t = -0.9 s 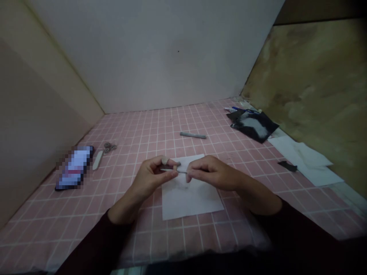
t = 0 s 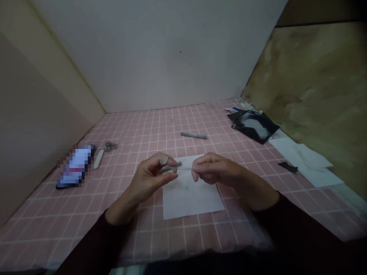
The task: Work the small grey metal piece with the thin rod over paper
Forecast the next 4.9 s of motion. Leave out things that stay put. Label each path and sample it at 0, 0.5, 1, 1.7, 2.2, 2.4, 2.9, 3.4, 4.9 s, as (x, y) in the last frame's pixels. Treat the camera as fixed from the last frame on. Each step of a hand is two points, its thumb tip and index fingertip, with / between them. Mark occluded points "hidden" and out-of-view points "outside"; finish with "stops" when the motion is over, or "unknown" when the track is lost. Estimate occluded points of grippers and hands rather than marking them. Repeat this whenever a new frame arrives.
small metal ring piece: (175, 170) (175, 171) (182, 175) (180, 172) (175, 170) (179, 174) (177, 170) (176, 170) (180, 175)
thin metal rod file: (183, 169) (183, 174) (184, 179) (178, 174) (187, 169) (176, 172) (185, 172) (184, 175) (177, 174)
left hand: (177, 176)/(176, 167) (180, 177)/(175, 170) (185, 178)/(183, 178) (182, 177)/(178, 170) (179, 176)/(177, 168) (178, 177)/(178, 170) (179, 177)/(177, 171) (180, 175)/(175, 172) (180, 178)/(178, 170)
right hand: (193, 169)/(194, 180) (190, 176)/(193, 187) (189, 180)/(189, 191) (189, 174)/(192, 185) (192, 171)/(194, 183) (191, 171)/(193, 182) (191, 174)/(193, 186) (191, 177)/(192, 187) (191, 173)/(193, 185)

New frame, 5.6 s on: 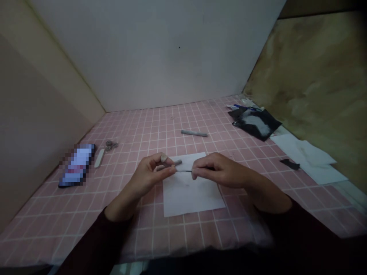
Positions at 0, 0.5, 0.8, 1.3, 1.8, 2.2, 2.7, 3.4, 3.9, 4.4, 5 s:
small metal ring piece: (173, 167) (180, 172) (180, 174) (174, 169) (176, 169) (172, 165) (179, 171) (172, 167) (178, 170) (174, 166) (174, 168)
thin metal rod file: (185, 171) (176, 174) (174, 175) (184, 168) (182, 171) (186, 169) (176, 172) (185, 166) (173, 172) (183, 170) (182, 169)
right hand: (190, 175)/(191, 184) (189, 174)/(191, 184) (189, 173)/(191, 185) (191, 169)/(193, 180) (191, 172)/(192, 183) (189, 173)/(191, 182) (188, 173)/(191, 183) (190, 167)/(192, 178) (188, 171)/(189, 182) stops

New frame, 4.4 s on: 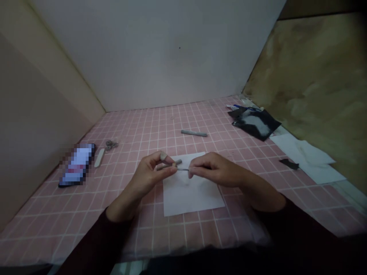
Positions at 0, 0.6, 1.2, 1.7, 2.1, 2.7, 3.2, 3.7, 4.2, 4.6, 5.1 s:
right hand: (188, 172)/(190, 181) (189, 170)/(191, 182) (191, 166)/(193, 177) (191, 171)/(192, 182) (188, 172)/(190, 182) (190, 168)/(191, 179) (188, 168)/(189, 178) (186, 170)/(186, 178) (189, 173)/(190, 182) (191, 173)/(189, 180) (190, 173)/(180, 173)

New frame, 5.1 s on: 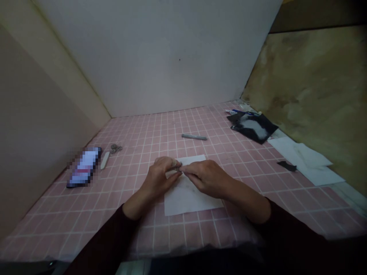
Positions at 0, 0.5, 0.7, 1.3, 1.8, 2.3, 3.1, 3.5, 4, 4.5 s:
thin metal rod file: (180, 170) (187, 169) (187, 169) (190, 168) (179, 173) (188, 169) (183, 168) (181, 165) (179, 172) (185, 172)
right hand: (190, 174)/(180, 174) (194, 171)/(183, 174) (193, 172)/(184, 175) (193, 171)/(185, 174) (193, 172)/(184, 174) (192, 172)/(185, 175) (188, 170)/(185, 173) (188, 169)/(185, 169) (188, 172)/(184, 175) (192, 173)/(185, 176)

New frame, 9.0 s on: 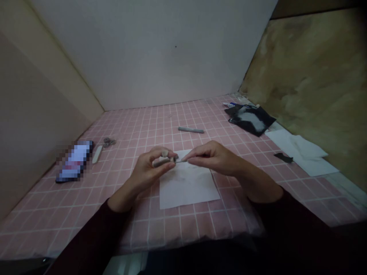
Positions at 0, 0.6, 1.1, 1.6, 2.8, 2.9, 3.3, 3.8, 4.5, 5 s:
thin metal rod file: (183, 161) (180, 160) (176, 162) (183, 157) (184, 160) (183, 159) (176, 163) (181, 156) (178, 158) (181, 160)

